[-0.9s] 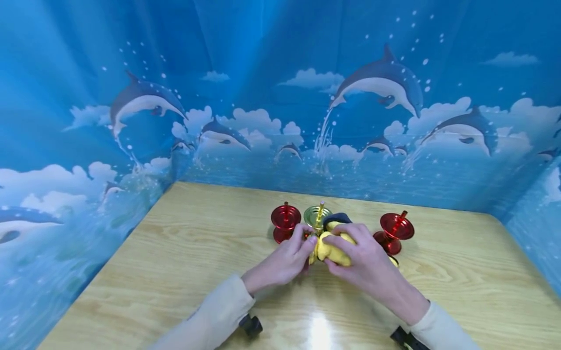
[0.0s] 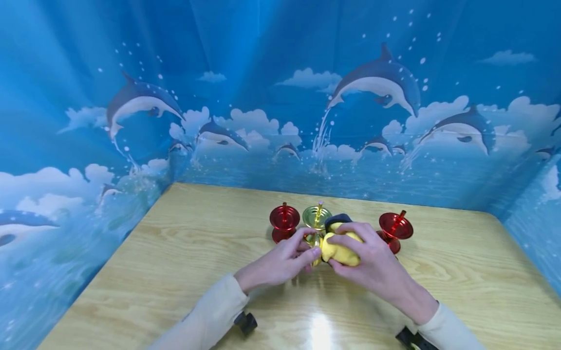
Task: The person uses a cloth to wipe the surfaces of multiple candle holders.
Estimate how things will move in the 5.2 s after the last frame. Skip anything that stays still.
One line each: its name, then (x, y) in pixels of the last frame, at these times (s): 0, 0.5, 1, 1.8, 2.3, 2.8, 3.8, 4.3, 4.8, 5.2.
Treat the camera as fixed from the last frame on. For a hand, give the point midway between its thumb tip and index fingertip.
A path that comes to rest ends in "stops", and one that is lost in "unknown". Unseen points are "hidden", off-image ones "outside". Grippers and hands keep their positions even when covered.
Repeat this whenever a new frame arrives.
yellow cloth with black trim: (344, 245) (342, 244) (342, 242) (364, 240) (374, 247) (371, 254) (436, 254) (451, 256) (465, 258) (476, 259)
gold candle holder: (320, 250) (319, 253) (319, 251) (327, 255) (312, 242) (323, 251) (343, 262) (355, 245) (357, 232) (356, 231)
left hand: (320, 242) (319, 249) (317, 243) (313, 239) (298, 231) (318, 250) (343, 261) (354, 248) (357, 236) (324, 240)
right hand: (330, 255) (324, 261) (324, 255) (352, 231) (366, 228) (359, 244) (453, 234) unknown

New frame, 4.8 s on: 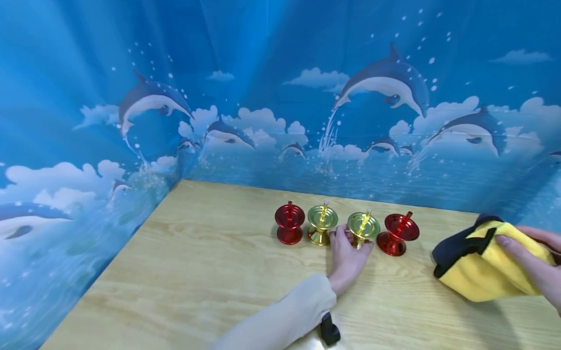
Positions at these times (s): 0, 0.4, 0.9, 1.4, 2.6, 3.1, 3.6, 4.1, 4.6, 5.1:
yellow cloth with black trim: (472, 260) (484, 262) (477, 263) (467, 262) (367, 266) (379, 257) (368, 273) stops
gold candle holder: (322, 225) (322, 223) (329, 226) (332, 241) (318, 262) (308, 261) (314, 261) stops
left hand: (362, 237) (329, 239) (331, 226) (334, 240) (323, 265) (314, 265) (320, 264) stops

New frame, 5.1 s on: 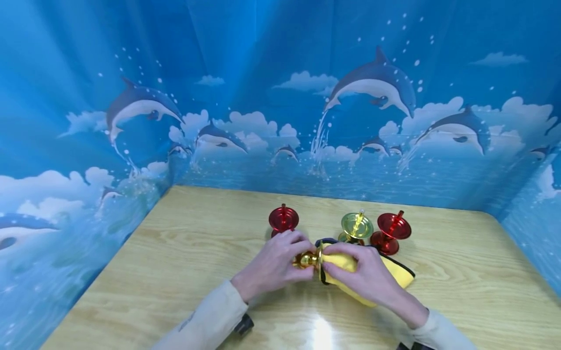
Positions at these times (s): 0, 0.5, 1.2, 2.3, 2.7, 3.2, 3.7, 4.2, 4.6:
yellow cloth with black trim: (364, 271) (363, 271) (361, 269) (358, 268) (357, 265) (358, 267) (357, 267) (357, 267) (352, 261)
left hand: (314, 263) (313, 263) (309, 264) (309, 254) (304, 247) (302, 243) (300, 239) (301, 239) (295, 241)

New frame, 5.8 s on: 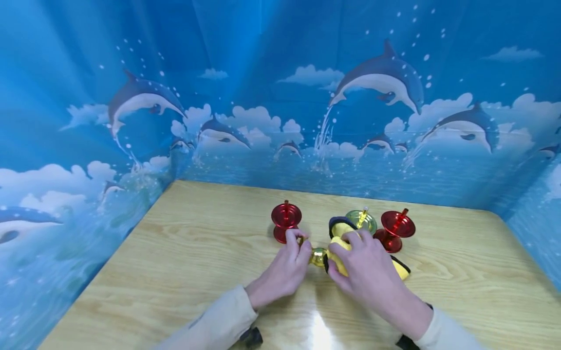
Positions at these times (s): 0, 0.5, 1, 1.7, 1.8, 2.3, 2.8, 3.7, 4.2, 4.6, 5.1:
yellow cloth with black trim: (358, 254) (352, 251) (355, 254) (357, 251) (357, 251) (357, 247) (353, 244) (353, 265) (349, 256) stops
left hand: (308, 240) (310, 239) (308, 235) (311, 236) (313, 236) (313, 239) (310, 235) (321, 247) (315, 244) stops
right hand: (331, 257) (335, 246) (333, 251) (335, 252) (336, 251) (337, 248) (337, 244) (328, 260) stops

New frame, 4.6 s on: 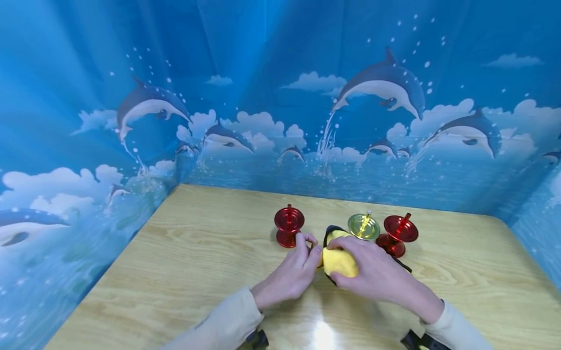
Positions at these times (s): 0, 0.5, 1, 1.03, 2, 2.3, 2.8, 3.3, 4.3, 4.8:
right hand: (329, 263) (328, 265) (330, 261) (330, 261) (327, 251) (328, 248) (317, 267) (324, 261) stops

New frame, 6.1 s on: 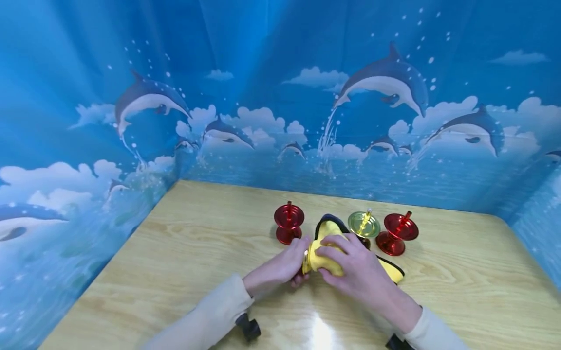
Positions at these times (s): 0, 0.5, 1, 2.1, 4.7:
gold candle holder: (313, 259) (316, 252) (315, 256) (317, 248) (327, 235)
left hand: (313, 247) (314, 243) (314, 241) (315, 239) (330, 232)

